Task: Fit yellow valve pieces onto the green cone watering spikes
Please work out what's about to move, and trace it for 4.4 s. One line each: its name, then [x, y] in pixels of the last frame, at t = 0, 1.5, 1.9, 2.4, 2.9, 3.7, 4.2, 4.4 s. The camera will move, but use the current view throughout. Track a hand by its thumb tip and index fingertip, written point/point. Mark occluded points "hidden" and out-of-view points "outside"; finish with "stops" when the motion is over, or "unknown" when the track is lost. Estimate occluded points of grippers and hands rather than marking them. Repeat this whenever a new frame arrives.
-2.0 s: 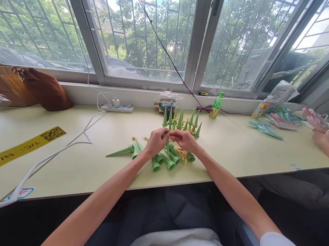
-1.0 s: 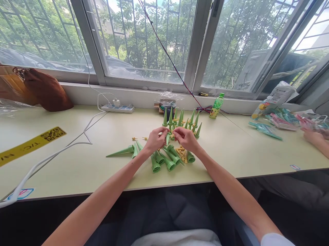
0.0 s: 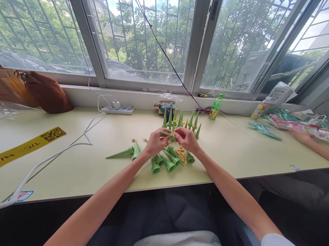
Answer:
green cone watering spike: [167, 134] [157, 130] stops
small yellow valve piece: [133, 141] [133, 141] [133, 141] [128, 137] [136, 135] [157, 129] [167, 136] [168, 135]
left hand: [173, 135]/[172, 134] [159, 129]/[156, 136] [159, 130]/[156, 133] [127, 138]/[127, 136] [131, 136]/[135, 136] [155, 130]/[156, 132] [163, 138]/[165, 139] [164, 139]/[167, 140]

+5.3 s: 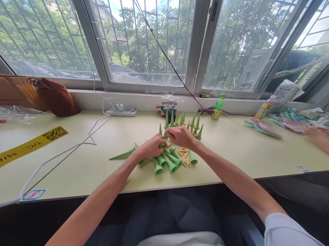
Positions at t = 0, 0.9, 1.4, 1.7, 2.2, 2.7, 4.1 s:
left hand: [160, 148]/[167, 149] [159, 144]/[164, 143] [164, 133]/[165, 137] [162, 131]/[162, 137] [160, 127]/[163, 133] [163, 128]/[161, 132] [163, 129]/[162, 134]
right hand: [168, 133]/[171, 138] [169, 136]/[169, 139] [170, 142]/[168, 145] [169, 145]/[168, 147] [170, 145]/[169, 147] [170, 144]/[169, 146] [166, 135]/[168, 133]

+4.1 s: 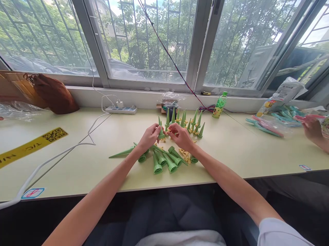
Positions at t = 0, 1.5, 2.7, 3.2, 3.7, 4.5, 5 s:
left hand: [164, 127]/[162, 132] [164, 128]/[161, 132] [165, 130]/[162, 133] [164, 128]/[162, 132] [166, 130]/[166, 131] [165, 127]/[164, 132] [169, 135]/[166, 129]
right hand: [167, 133]/[168, 131] [167, 133]/[168, 134] [168, 133]/[168, 136] [167, 132]/[171, 137] [168, 131]/[173, 138] stops

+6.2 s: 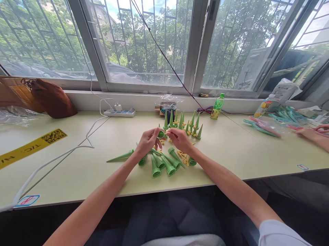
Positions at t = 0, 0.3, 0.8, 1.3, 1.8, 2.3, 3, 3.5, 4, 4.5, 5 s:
left hand: [161, 129]/[165, 133] [161, 128]/[166, 133] [166, 137]/[167, 131] [166, 136]/[158, 119] [160, 128]/[160, 135] [162, 130]/[162, 134] [165, 136]/[162, 130] [166, 137]/[162, 127] [159, 127]/[160, 138] [160, 127]/[165, 143] [165, 134]/[163, 139]

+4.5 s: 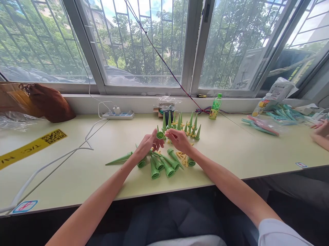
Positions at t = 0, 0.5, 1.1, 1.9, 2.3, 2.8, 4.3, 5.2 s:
left hand: [158, 129]/[164, 145] [163, 135]/[161, 141] [166, 139]/[166, 136] [163, 134]/[165, 134] [166, 139]/[163, 134] [166, 139]/[164, 134] [174, 136]/[172, 126] [168, 130]/[171, 142]
right hand: [166, 134]/[166, 138] [166, 133]/[170, 139] [167, 133]/[172, 140] [167, 133]/[169, 139] [167, 133]/[172, 139] [167, 134]/[172, 139] [178, 131]/[181, 137] [176, 134]/[177, 139]

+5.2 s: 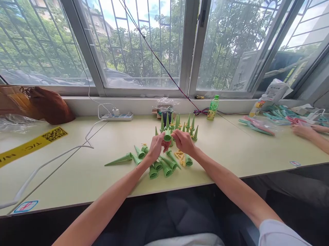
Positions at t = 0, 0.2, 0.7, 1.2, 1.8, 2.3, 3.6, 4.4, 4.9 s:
left hand: [165, 131]/[169, 143] [166, 132]/[169, 143] [170, 135]/[170, 141] [173, 139]/[175, 133] [173, 136]/[172, 128] [170, 130]/[171, 142] [175, 139]/[171, 136] [167, 129]/[171, 143] [170, 132]/[175, 141]

